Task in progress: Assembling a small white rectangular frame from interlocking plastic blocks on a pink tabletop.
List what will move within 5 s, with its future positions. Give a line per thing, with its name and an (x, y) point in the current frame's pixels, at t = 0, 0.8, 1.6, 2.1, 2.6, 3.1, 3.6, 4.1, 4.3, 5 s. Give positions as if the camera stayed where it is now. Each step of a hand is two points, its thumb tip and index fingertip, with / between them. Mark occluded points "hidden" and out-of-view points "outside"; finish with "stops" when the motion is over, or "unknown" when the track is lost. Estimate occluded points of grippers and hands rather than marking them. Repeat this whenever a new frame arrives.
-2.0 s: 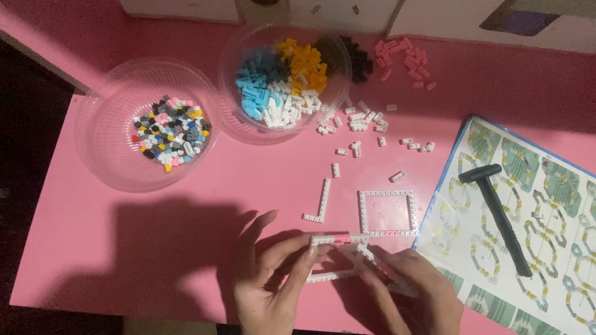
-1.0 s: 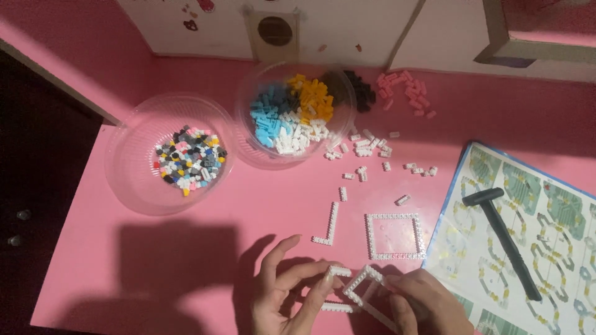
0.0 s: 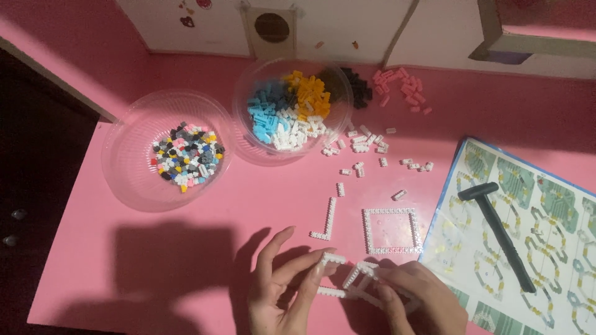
white rectangular block frame with pink section: (339, 276) (341, 283) (331, 289) (338, 293) (338, 289) (338, 294) (343, 301) (346, 296) (341, 296) (335, 296)
white rectangular block frame with pink section: (377, 288) (364, 285) (361, 301) (417, 261) stops
left hand: (320, 270)/(297, 234) (328, 275)/(298, 235) (311, 278)/(296, 243) (308, 269)/(292, 239) (331, 273)/(308, 238) (337, 275)/(312, 244) (334, 264)/(307, 238) (348, 279)/(315, 242) (335, 279)/(311, 242) (333, 280)/(304, 243)
right hand: (380, 281)/(377, 277) (356, 270)/(357, 261) (356, 279)/(354, 269) (431, 252)/(439, 241) (343, 285)/(342, 286) (345, 288)/(342, 287) (352, 295)/(346, 295) (368, 279)/(360, 285) (362, 280)/(357, 283) (351, 285)/(352, 284)

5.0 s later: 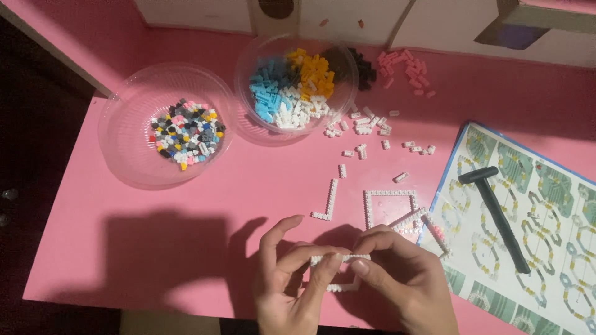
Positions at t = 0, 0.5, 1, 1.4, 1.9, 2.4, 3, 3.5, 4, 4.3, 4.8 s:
white rectangular block frame with pink section: (339, 273) (348, 283) (344, 285) (346, 300) (335, 282) (325, 277) (327, 276) (316, 274) (309, 274) (304, 268) (303, 266)
long white brick: hidden hidden hidden hidden hidden (394, 237) (365, 263) stops
short white brick: (363, 154) (363, 154) (363, 154) (363, 154) (363, 154) (363, 154) (363, 154) (363, 154) (351, 189) (343, 212) hidden
left hand: (338, 256)/(308, 220) (353, 277)/(342, 266) (351, 334)/(348, 318) (357, 302)/(311, 239) (341, 271)/(338, 268) (320, 248)/(277, 216) (317, 247)/(322, 243) (314, 246)/(308, 245) (300, 244)/(298, 247) (290, 246)/(285, 244) (293, 242)/(288, 235)
right hand: (354, 263)/(354, 262) (367, 291)/(363, 277) (376, 300)/(376, 293) (363, 306)/(356, 290) (361, 275)/(354, 275) (396, 239)/(388, 241) (362, 268)/(365, 254) (423, 208)/(424, 199) (351, 155)/(345, 146) (349, 217)/(353, 215) (332, 246)/(329, 221)

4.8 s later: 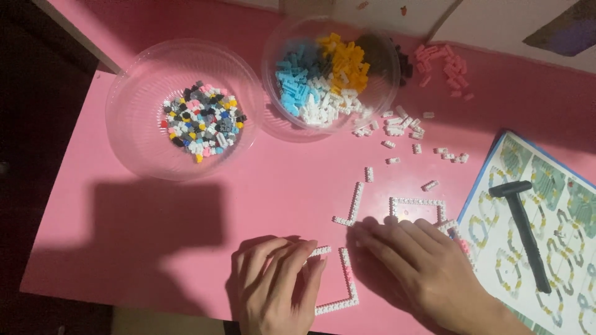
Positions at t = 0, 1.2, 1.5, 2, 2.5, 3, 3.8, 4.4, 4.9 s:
white rectangular block frame with pink section: (331, 280) (320, 251) (312, 251) (316, 252) (308, 267) (312, 263) (319, 251) (319, 250) (319, 245)
left hand: (320, 253)/(315, 244) (302, 255)/(291, 241) (302, 262)/(277, 232) (302, 264)/(293, 230) (282, 265)/(279, 269) (266, 256)/(311, 240) (294, 270)/(300, 251) (298, 265)/(301, 252) (300, 261)/(298, 248)
right hand: (358, 257)/(359, 232) (260, 94)/(260, 90) (191, 112)/(193, 117) (212, 113)/(227, 120) (225, 107)/(220, 119) (322, 270)/(321, 272) (321, 283)/(317, 266) (320, 291)/(323, 271) (327, 278)/(326, 266)

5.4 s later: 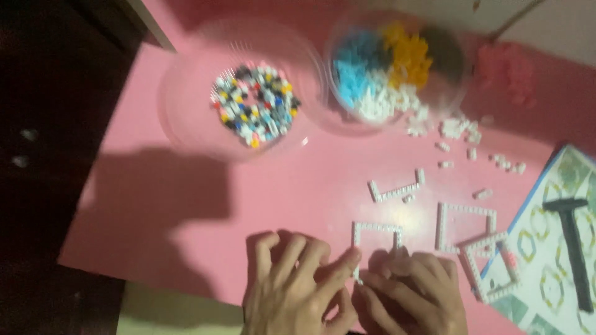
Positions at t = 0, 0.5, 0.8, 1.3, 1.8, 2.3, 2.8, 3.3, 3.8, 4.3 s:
white rectangular block frame with pink section: (378, 253) (374, 250) (374, 247) (373, 246) (375, 254) (368, 250) (351, 258) (354, 259) stops
short white brick: (409, 198) (409, 198) (409, 198) (409, 198) (409, 198) (409, 198) (409, 198) (409, 198) (413, 202) (383, 276)
tiny white block: (359, 282) (359, 278) (360, 274) (359, 274) (362, 277) (366, 280) (375, 272) (378, 274) (380, 274) hidden
left hand: (343, 288)/(357, 252) (342, 270)/(353, 250) (334, 271)/(353, 248) (339, 268)/(352, 245) (357, 270)/(343, 265) (344, 274)/(361, 254) (363, 267)/(367, 272) (386, 288)/(367, 235) (382, 283)/(371, 231) (381, 279)/(373, 230)
right hand: (358, 287)/(365, 278) (361, 290)/(364, 274) (365, 286)/(364, 270) (361, 280)/(363, 271) (363, 262)/(357, 262) (377, 268)/(383, 262) (390, 275)/(395, 267) (440, 263)/(443, 257) (417, 208)/(420, 201) (383, 274)/(384, 269)

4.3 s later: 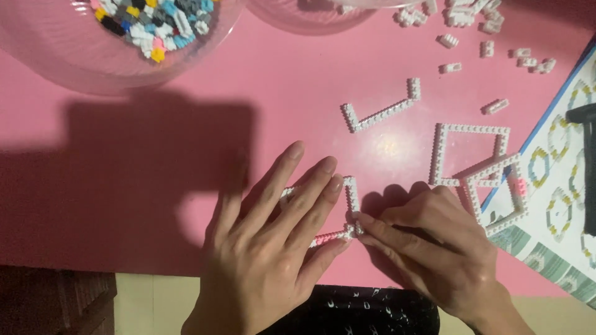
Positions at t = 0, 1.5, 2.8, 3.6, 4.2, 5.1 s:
short white brick: (359, 227) (358, 231) (363, 227) (357, 223) (366, 223) (379, 222)
left hand: (353, 238)/(342, 174) (318, 211)/(338, 168) (320, 211)/(337, 165) (321, 211)/(336, 165) (307, 228)/(334, 166) (321, 206)/(336, 169)
right hand: (358, 225)/(359, 220) (353, 216)/(353, 214) (369, 258)/(368, 205) (349, 239)/(357, 215) (369, 229)/(365, 210) (374, 240)/(387, 214)

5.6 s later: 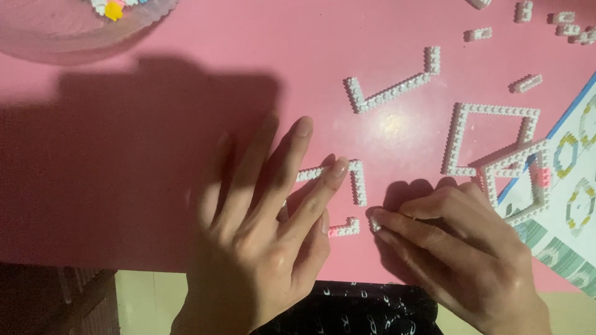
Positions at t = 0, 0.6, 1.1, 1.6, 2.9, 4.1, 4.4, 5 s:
white rectangular block frame with pink section: (322, 201) (324, 198) (324, 199) (323, 199) (345, 233) (342, 225) stops
short white brick: (374, 223) (365, 220) (365, 219) (363, 219) hidden hidden hidden hidden
left hand: (320, 200)/(346, 158) (322, 199)/(346, 155) (322, 199)/(344, 156) (321, 201)/(342, 157) (338, 237)/(315, 207) (330, 195)/(339, 182) (334, 184)/(335, 182) (315, 191)/(334, 168)
right hand: (379, 230)/(377, 209) (365, 226)/(372, 212) (364, 227)/(371, 213) (358, 229)/(371, 208) (389, 209)/(395, 195) (362, 187)/(372, 196) (364, 194)/(372, 188) (363, 180)/(368, 179)

